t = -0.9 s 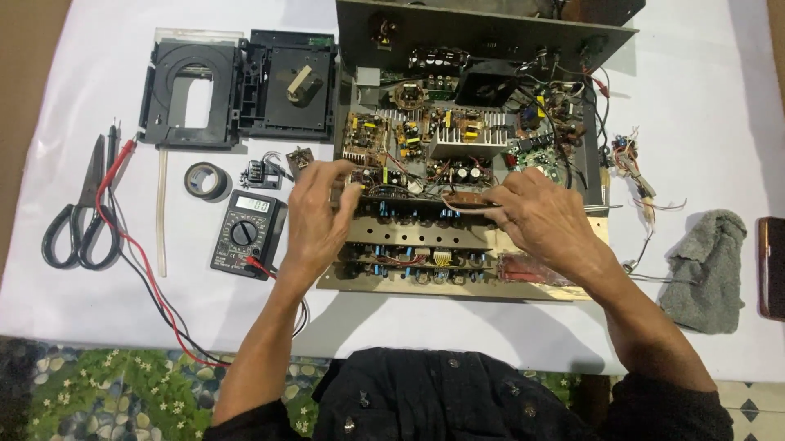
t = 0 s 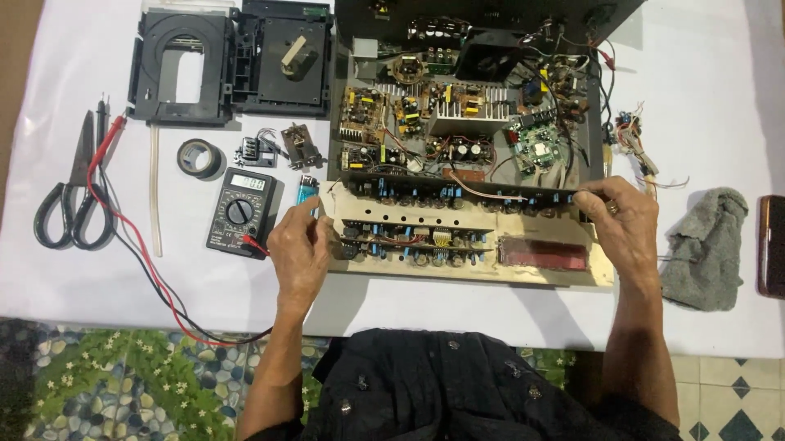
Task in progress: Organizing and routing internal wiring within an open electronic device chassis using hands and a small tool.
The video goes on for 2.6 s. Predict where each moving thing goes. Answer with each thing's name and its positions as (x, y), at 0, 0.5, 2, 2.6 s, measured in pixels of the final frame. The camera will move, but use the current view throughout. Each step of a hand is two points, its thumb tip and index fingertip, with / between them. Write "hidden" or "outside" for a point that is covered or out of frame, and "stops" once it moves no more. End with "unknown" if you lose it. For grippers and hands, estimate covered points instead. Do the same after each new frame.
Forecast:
beige front panel with circuit boards: (466, 236) (459, 283) (453, 267) (452, 267)
left hand: (320, 215)/(323, 207) (322, 268)/(318, 250) (325, 256)/(309, 230) (308, 244)/(300, 225)
right hand: (579, 193)/(576, 192) (577, 256)/(575, 248) (569, 248)/(572, 239) (568, 262)/(576, 234)

